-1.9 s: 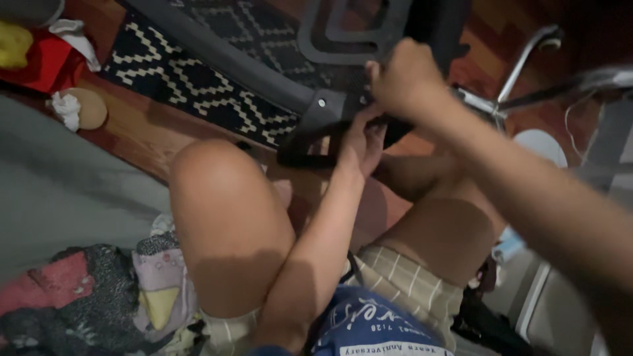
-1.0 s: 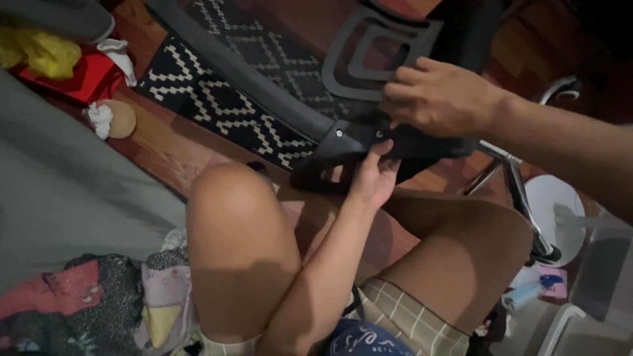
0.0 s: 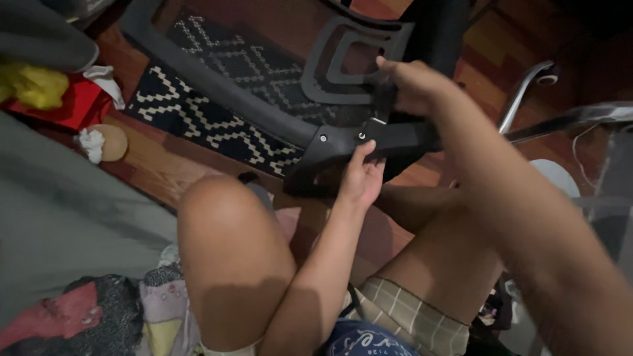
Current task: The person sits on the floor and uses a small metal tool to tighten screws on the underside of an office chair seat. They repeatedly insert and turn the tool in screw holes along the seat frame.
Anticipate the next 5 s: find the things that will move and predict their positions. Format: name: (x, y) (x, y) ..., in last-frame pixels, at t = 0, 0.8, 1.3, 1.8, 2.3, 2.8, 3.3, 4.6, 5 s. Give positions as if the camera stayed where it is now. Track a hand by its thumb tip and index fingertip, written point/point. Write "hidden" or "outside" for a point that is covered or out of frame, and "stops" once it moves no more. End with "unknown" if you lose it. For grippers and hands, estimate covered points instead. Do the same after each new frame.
small metal hex key: (373, 123) (373, 123) (394, 129) (388, 132) (383, 134) (378, 136) hidden hidden (382, 140)
left hand: (369, 144)/(371, 133) (367, 149)/(383, 151) (392, 115)/(368, 128) (388, 128)/(389, 137) (367, 122)/(359, 126) (372, 129)/(364, 127) (385, 122)/(371, 129) (373, 132)/(370, 128) (374, 132)/(362, 131)
right hand: (381, 57)/(377, 79) (382, 66)/(381, 78) (385, 66)/(386, 78) (380, 67)/(382, 80) (379, 69)/(375, 74) (374, 74)/(378, 87) (380, 72)/(378, 77) stops

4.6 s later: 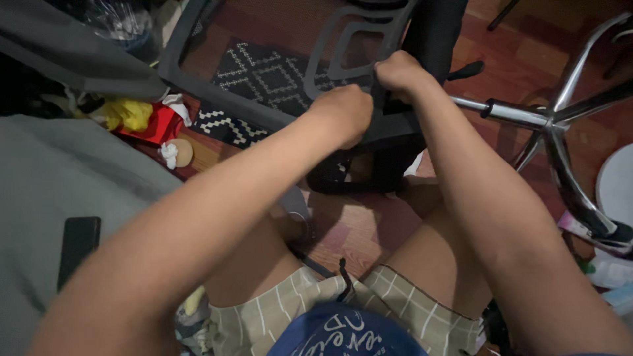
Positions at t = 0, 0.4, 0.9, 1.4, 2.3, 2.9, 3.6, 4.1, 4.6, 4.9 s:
left hand: (352, 122)/(353, 119) (350, 121)/(341, 122) (353, 116)/(351, 133) (356, 131)/(350, 134) (347, 118)/(345, 114) (356, 115)/(351, 136) (369, 113)/(343, 132) (352, 124)/(345, 125) (363, 108)/(343, 139) (352, 139)/(346, 138)

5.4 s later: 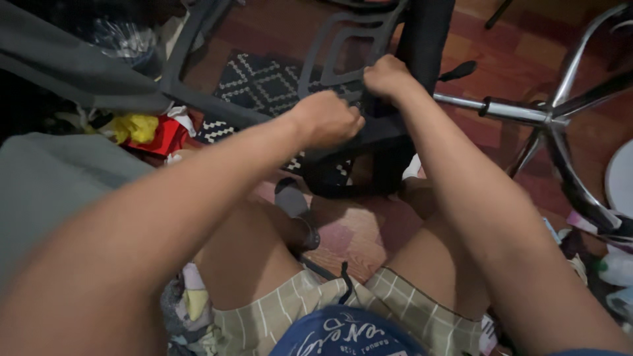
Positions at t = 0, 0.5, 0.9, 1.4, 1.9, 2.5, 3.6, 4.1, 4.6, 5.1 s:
small metal hex key: (359, 119) (362, 122) hidden hidden hidden (354, 127) hidden hidden (341, 121) (340, 122)
left hand: (347, 128)/(342, 126) (354, 130)/(359, 133) (356, 130)/(361, 138) (364, 134)/(367, 143) (313, 152)/(321, 144) (332, 127)/(332, 126) (350, 106)/(345, 124) (348, 110)/(346, 125) (347, 114)/(354, 125) (346, 115)/(350, 126)

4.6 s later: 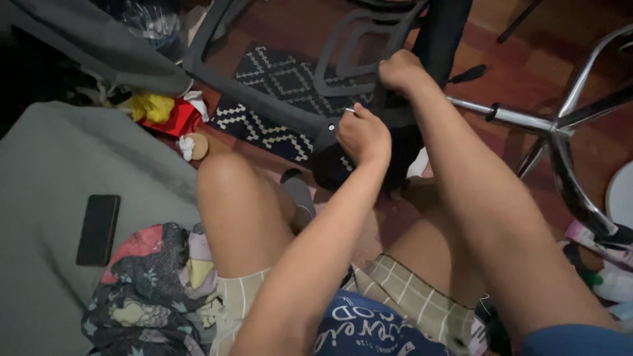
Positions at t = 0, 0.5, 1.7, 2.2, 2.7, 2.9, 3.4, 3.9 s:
small metal hex key: (350, 110) (349, 110) (348, 109) (355, 106) (355, 106) (355, 106) (355, 106) (363, 101)
left hand: (357, 102)/(362, 115) (356, 103)/(358, 115) (356, 103)/(361, 117) (319, 117)/(310, 126) (331, 124)/(323, 120) (330, 123)/(326, 119) (333, 124)/(326, 118) (337, 122)/(330, 117)
right hand: (382, 63)/(390, 79) (379, 60)/(389, 72) (373, 54)/(387, 69) (376, 49)/(390, 67) (376, 54)/(394, 73) (373, 57)/(394, 71) (346, 90)/(365, 83) (358, 110)/(384, 106)

